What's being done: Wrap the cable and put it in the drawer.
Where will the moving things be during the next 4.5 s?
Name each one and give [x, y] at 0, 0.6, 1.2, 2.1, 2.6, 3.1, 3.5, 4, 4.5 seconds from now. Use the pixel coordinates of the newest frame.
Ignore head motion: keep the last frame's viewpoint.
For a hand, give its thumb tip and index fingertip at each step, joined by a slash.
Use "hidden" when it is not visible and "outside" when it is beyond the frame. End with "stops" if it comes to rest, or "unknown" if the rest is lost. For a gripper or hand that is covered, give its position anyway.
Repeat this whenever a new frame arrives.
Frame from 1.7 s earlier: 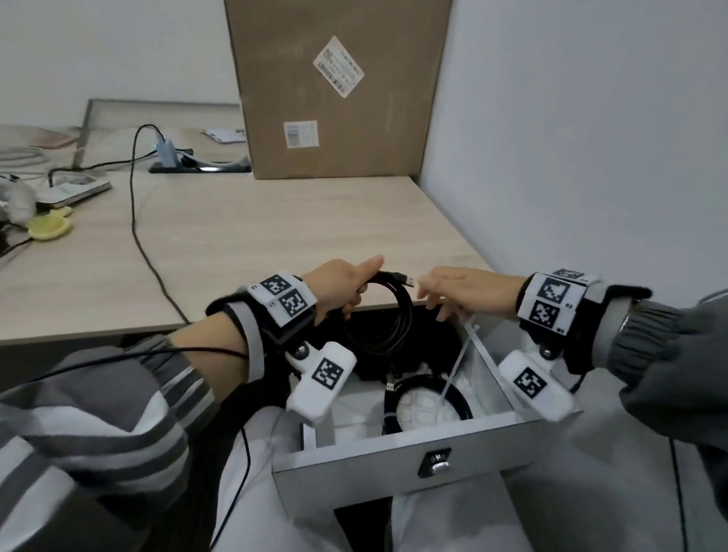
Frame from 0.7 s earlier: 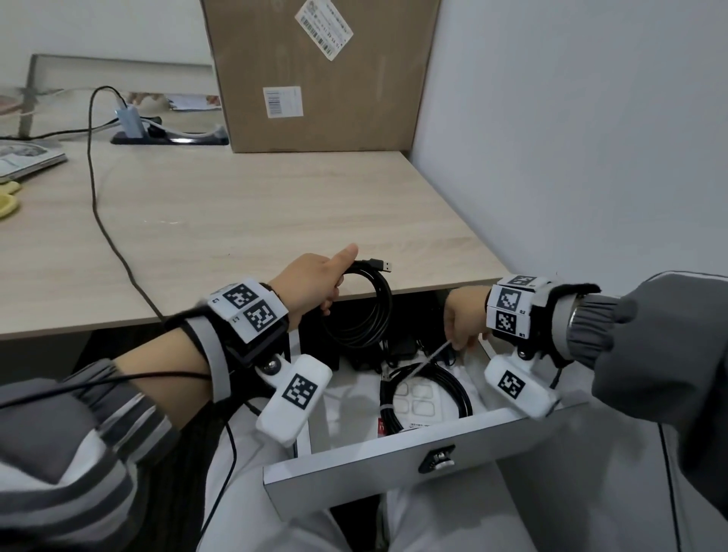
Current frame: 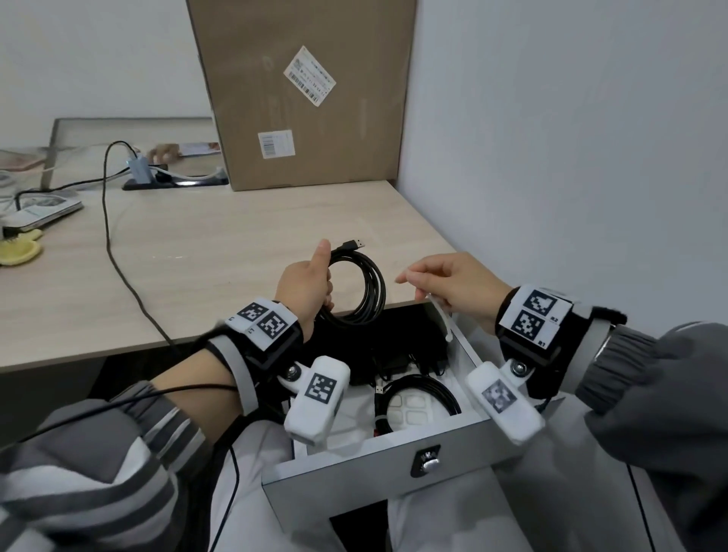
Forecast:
coiled black USB cable: [354, 287] [354, 271] [367, 274] [353, 286] [364, 290] [370, 287] [371, 286] stops
white zip tie: [432, 302] [365, 280] [373, 261] [359, 255] [422, 208] [399, 264] [396, 263] [391, 263] [382, 254]
left hand: [326, 239]/[329, 277] [322, 226]/[330, 266] [342, 226]/[352, 263] [336, 241]/[347, 236] [360, 243]/[358, 258] [372, 246]/[371, 255] [372, 248]/[372, 255] [374, 248]/[370, 254] [381, 249]/[376, 255]
right hand: [409, 273]/[400, 280] [390, 295]/[391, 305] [376, 266]/[380, 271] [376, 247]/[367, 245] [408, 222]/[410, 208] [398, 233]/[385, 226] [398, 236]/[385, 236] [395, 240]/[382, 240] [389, 247]/[379, 248]

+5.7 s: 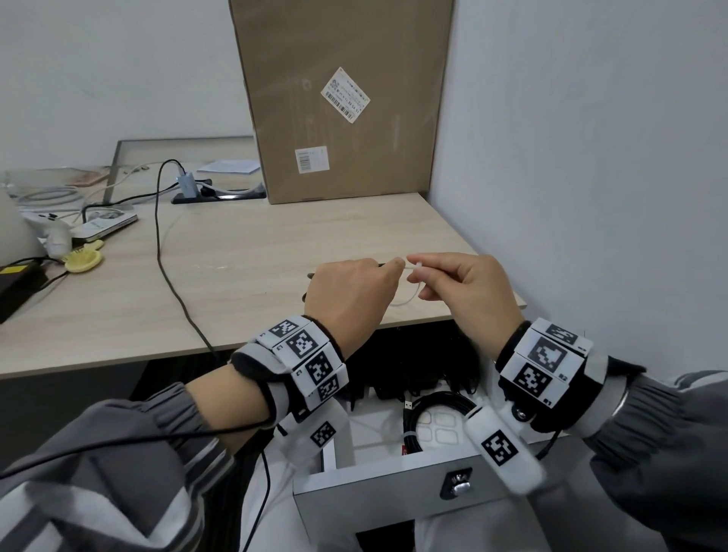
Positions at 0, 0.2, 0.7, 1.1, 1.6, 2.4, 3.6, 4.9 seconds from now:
coiled black USB cable: [309, 287] [307, 287] [312, 285] [313, 291] [405, 345] [406, 348] [406, 359] [423, 392]
white zip tie: [412, 286] [415, 284] [415, 287] [418, 293] [443, 332] [459, 334] hidden [462, 406]
left hand: [376, 297]/[380, 286] [376, 294]/[376, 289] [367, 320]/[377, 298] [394, 283]/[389, 288] [428, 284]/[425, 285] [411, 294]/[423, 305] [379, 316]/[390, 311] [397, 402]/[387, 401]
right hand: [418, 267]/[408, 251] [420, 267]/[410, 253] [414, 273]/[404, 263] [407, 276]/[410, 275] [421, 272]/[427, 278] [451, 239]/[446, 243] [423, 358]/[422, 371] [444, 376]/[443, 381]

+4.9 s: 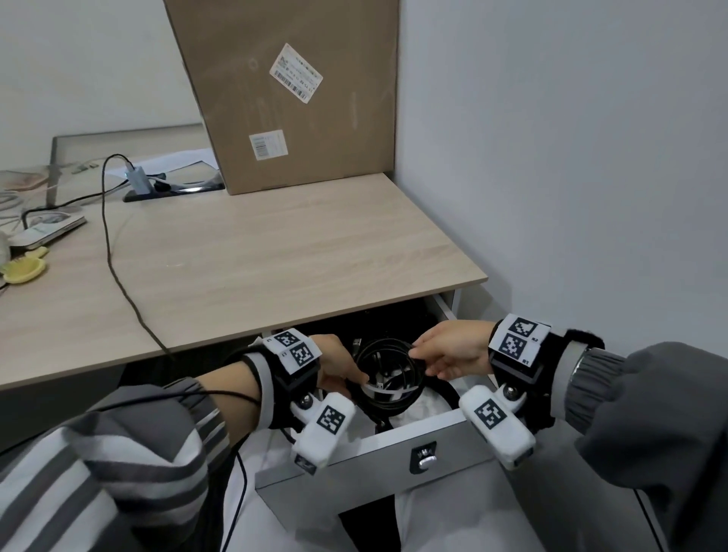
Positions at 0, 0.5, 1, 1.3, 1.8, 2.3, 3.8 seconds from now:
coiled black USB cable: [387, 373] [401, 394] [421, 393] [410, 401] [410, 401] [410, 401] hidden
white zip tie: [389, 388] [417, 376] [435, 392] [356, 399] [356, 399] [356, 399] hidden
white desk drawer with lock: [387, 453] [387, 453] [387, 453] [387, 453] [390, 470] [371, 414] [357, 336]
right hand: [409, 355]/[409, 360] [404, 344]/[402, 352] [423, 348]/[420, 354] [427, 373]/[426, 378] [439, 448]/[429, 430] [409, 379]/[442, 364] [365, 317]/[371, 341]

